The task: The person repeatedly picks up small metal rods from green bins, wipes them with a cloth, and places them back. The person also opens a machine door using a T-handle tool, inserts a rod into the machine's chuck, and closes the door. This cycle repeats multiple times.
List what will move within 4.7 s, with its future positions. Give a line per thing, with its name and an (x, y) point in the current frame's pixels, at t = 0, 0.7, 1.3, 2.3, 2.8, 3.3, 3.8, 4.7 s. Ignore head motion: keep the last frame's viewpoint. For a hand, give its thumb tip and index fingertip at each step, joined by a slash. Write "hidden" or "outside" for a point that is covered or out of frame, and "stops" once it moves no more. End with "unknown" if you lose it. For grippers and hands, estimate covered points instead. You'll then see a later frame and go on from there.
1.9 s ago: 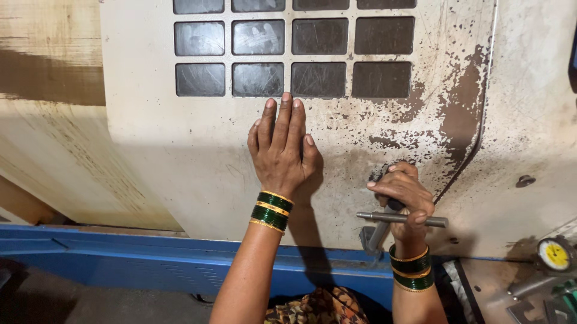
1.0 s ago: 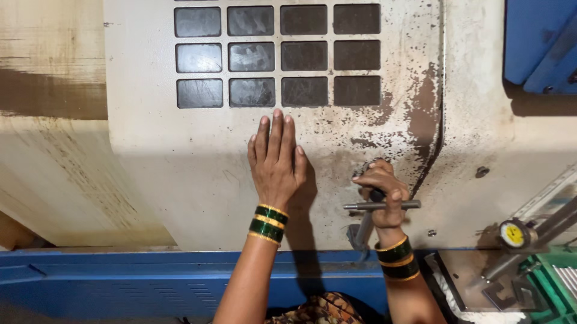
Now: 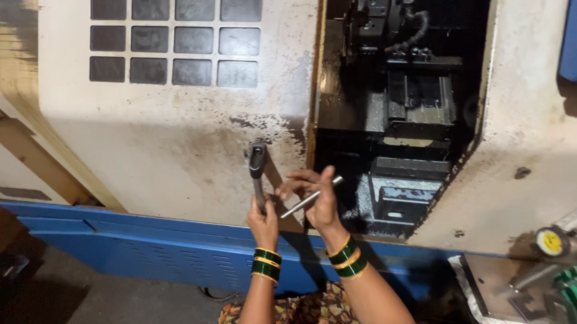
cream sliding machine door with window grid: (176, 110) (150, 110) (143, 112) (140, 112) (138, 114) (138, 118) (139, 120) (134, 117)
small steel rod: (312, 197) (359, 186) (370, 118) (383, 130) (371, 109) (370, 107) (358, 107) (361, 104)
small steel rod: hidden (351, 108) (357, 102) (374, 151) (386, 133) (376, 125) (372, 133) (368, 140)
left hand: (268, 199)/(268, 198) (251, 201)/(249, 204) (250, 200)/(250, 207) stops
right hand: (333, 171)/(290, 178) (359, 170)/(360, 176) (368, 101)/(364, 106) (377, 120)/(370, 136) (396, 105)/(382, 115) (380, 97)/(362, 106) (364, 110)/(365, 115) (357, 125)/(379, 103)

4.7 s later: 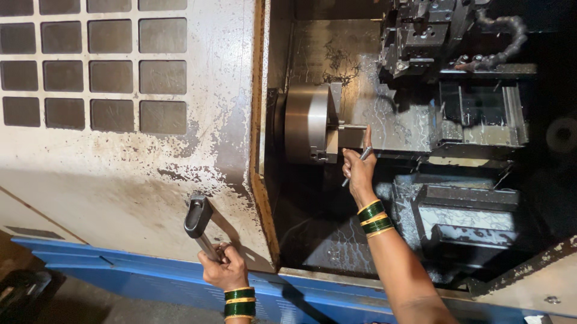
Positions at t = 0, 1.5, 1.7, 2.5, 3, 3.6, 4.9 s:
cream sliding machine door with window grid: (99, 155) (151, 157) (178, 161) (273, 158) (355, 181) stops
small steel rod: (357, 167) hidden hidden hidden hidden outside outside
left hand: (221, 242)/(219, 249) (261, 240)/(258, 241) (293, 249)/(291, 248) (397, 267)/(393, 267) (394, 273)/(381, 257) outside outside
right hand: (344, 152)/(370, 126) outside outside unknown

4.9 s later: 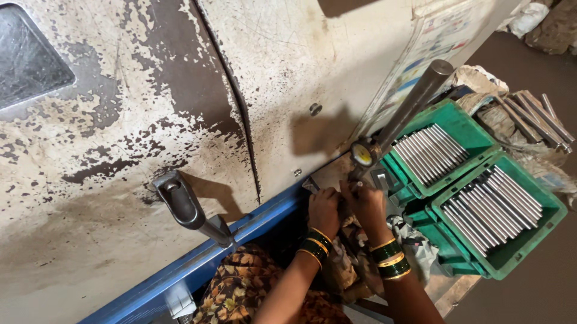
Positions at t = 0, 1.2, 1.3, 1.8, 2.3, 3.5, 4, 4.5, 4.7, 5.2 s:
small steel rod: (354, 184) (351, 175) (351, 175) (354, 173) (389, 198) (372, 224) (353, 237) (404, 215) (400, 221) (403, 213)
dark flat snap gauge: (361, 193) (361, 193) (361, 193) (361, 193) (361, 193) (341, 219) (340, 229) (347, 204) (352, 193) (375, 177)
left hand: (339, 204)/(342, 198) (333, 188)/(340, 181) (333, 189)/(340, 182) (334, 190)/(340, 184) (351, 215)/(355, 203) (333, 208)/(346, 213) (338, 212)/(347, 226) (347, 203)/(352, 203) (356, 195)/(357, 194) (377, 198)/(371, 181)
right hand: (342, 185)/(347, 187) (340, 170)/(346, 177) (340, 170)/(347, 177) (341, 172)/(346, 178) (378, 190)/(376, 205) (375, 214)/(380, 196) (360, 221)/(369, 198) (400, 206)/(404, 189) (407, 208)/(409, 194) (411, 204)/(410, 192)

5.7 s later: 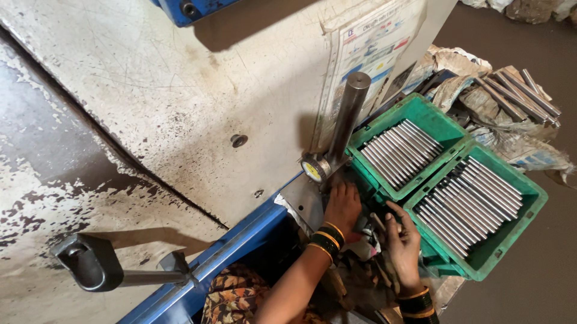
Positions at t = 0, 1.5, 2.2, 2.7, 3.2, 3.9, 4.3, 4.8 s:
small steel rod: (380, 225) (299, 269) (290, 263) (274, 274) (287, 267) (416, 227) (409, 220) (423, 141)
square metal gauge block with hole: hidden (295, 250) (285, 253) (273, 253) (286, 245) (347, 215) (344, 191) (345, 183)
left hand: (355, 204)/(352, 183) (297, 239)/(304, 244) (284, 244)/(290, 233) (271, 245)/(276, 230) (286, 244)/(290, 227) (345, 218)/(344, 205) (350, 200)/(346, 185) (371, 248)/(372, 235)
right hand: (388, 218)/(388, 204) (313, 245)/(332, 222) (305, 241)/(320, 227) (287, 251)/(305, 231) (302, 244)/(328, 217) (421, 216)/(450, 194) (419, 211)/(422, 196) (423, 148)/(425, 138)

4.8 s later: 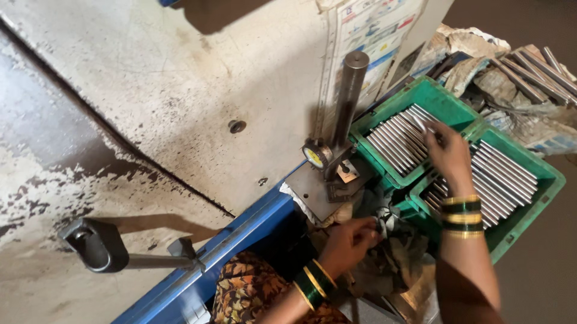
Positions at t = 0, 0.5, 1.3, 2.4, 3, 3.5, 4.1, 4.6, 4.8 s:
patterned white and pink cloth: (389, 229) (389, 229) (389, 229) (301, 242) (249, 282) (258, 288) (261, 269) (277, 264) (303, 273)
left hand: (373, 234)/(374, 222) (389, 275)/(390, 265) (376, 271)/(379, 261) (298, 257)/(301, 238) (234, 297)/(245, 271) (236, 276)/(254, 264) (255, 282)/(265, 258) (266, 294)/(290, 269) (294, 288)/(322, 273)
right hand: (426, 133)/(428, 124) (419, 117)/(419, 112) (426, 121)/(422, 111) (318, 261)/(306, 259) (270, 305)/(238, 294) (256, 313)/(250, 295) (249, 306)/(249, 277) (258, 314)/(248, 292) (287, 300)/(285, 295)

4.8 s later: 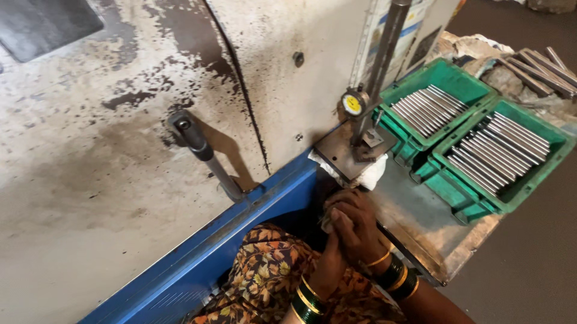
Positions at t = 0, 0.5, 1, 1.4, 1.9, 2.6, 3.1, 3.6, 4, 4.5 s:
small steel rod: hidden hidden hidden hidden hidden (490, 157) (455, 161) (335, 183) (256, 227) (159, 126)
patterned white and pink cloth: (335, 219) (393, 194) (399, 197) (424, 202) stops
left hand: (330, 226)/(354, 216) (373, 240)/(385, 234) (376, 234)/(388, 238) (377, 233)/(389, 238) (386, 230)/(397, 235) (436, 200)/(446, 202) (442, 190)/(440, 176) (332, 210)/(329, 203) (280, 258)/(269, 241) (97, 260)/(53, 234)
right hand: (334, 214)/(330, 214) (383, 197)/(382, 193) (400, 197)/(399, 186) (465, 152)/(472, 147) (473, 156)/(479, 150) (479, 160)/(486, 148) (460, 168)/(457, 160) (347, 184)/(346, 149) (242, 236)/(246, 220) (114, 136)/(102, 110)

